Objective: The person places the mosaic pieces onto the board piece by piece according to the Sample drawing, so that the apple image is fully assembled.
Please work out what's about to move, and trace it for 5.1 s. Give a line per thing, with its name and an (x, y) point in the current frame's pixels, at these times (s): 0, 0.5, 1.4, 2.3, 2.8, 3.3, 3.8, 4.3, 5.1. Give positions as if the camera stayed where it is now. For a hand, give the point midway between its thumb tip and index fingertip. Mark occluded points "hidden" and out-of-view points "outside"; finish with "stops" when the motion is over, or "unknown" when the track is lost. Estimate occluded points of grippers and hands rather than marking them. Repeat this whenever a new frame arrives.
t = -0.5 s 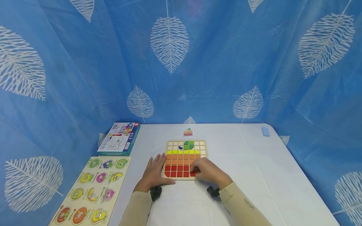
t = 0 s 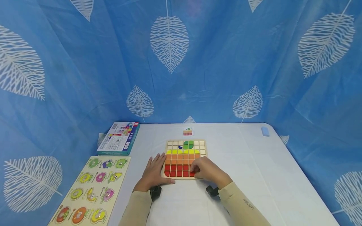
red quarter-circle mosaic piece: (221, 185) (221, 185) (220, 183) (222, 182) (219, 182) (203, 175) (199, 173) stops
right hand: (194, 175) (204, 169) (221, 186) (219, 186) (217, 183) (203, 177) (199, 175) stops

